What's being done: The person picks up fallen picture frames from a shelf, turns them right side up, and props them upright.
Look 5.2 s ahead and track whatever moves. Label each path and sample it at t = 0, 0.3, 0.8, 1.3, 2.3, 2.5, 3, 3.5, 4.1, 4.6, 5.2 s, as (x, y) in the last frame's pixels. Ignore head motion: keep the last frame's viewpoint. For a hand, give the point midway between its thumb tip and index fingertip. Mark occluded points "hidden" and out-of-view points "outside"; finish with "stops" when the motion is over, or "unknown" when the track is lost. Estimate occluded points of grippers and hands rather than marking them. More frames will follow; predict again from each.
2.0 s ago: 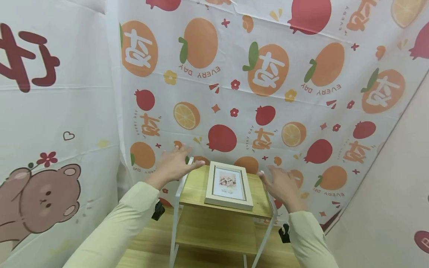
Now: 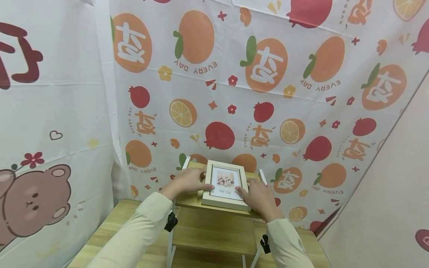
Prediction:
light wooden picture frame: (226, 184) (226, 184) (226, 183) (227, 184) (227, 180) (227, 178) (228, 175) (230, 171) (231, 165) (233, 166) (235, 168)
left hand: (199, 180) (199, 181) (196, 187) (199, 186) (200, 177) (199, 175) (199, 172) (200, 170) (202, 167) (202, 169) (203, 173)
right hand: (231, 185) (231, 187) (232, 196) (233, 196) (231, 189) (230, 187) (233, 181) (236, 178) (238, 174) (239, 175) (241, 178)

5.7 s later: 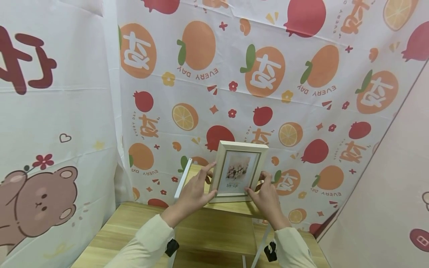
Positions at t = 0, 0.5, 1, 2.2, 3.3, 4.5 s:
left hand: (205, 178) (204, 181) (203, 182) (204, 183) (204, 183) (220, 191)
right hand: (242, 182) (245, 178) (250, 164) (227, 151) (219, 152) (227, 154)

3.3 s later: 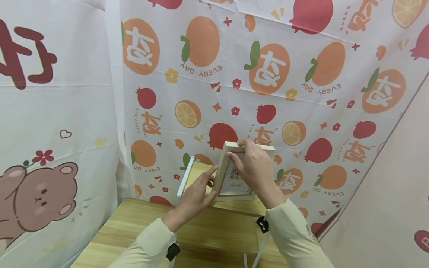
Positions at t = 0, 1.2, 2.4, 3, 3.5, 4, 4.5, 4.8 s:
left hand: (206, 181) (222, 190) (228, 191) (234, 190) (236, 190) (232, 191) (220, 188) (213, 186)
right hand: (222, 150) (230, 153) (237, 153) (240, 150) (240, 150) (239, 151) (233, 151) (226, 151)

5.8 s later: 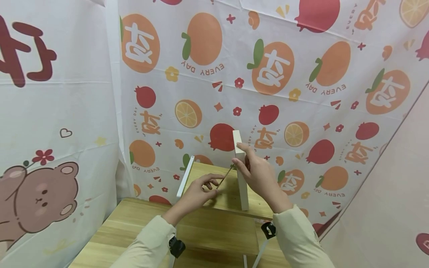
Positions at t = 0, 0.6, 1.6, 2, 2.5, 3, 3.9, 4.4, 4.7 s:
left hand: (210, 184) (209, 181) (211, 175) (209, 171) (218, 186) (223, 190) (224, 189) (219, 186) (217, 183)
right hand: (224, 154) (223, 151) (221, 146) (222, 146) (222, 148) (221, 147) (221, 147) (219, 145) (220, 143)

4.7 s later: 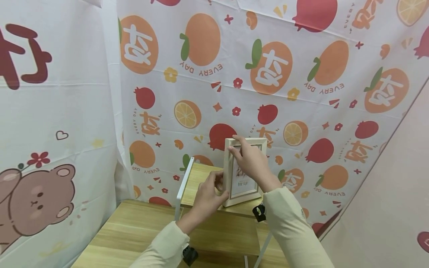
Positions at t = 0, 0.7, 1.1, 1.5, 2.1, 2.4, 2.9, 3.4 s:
left hand: (216, 183) (214, 182) (211, 180) (209, 179) (207, 177) stops
right hand: (219, 143) (228, 142) (236, 141) (250, 143) stops

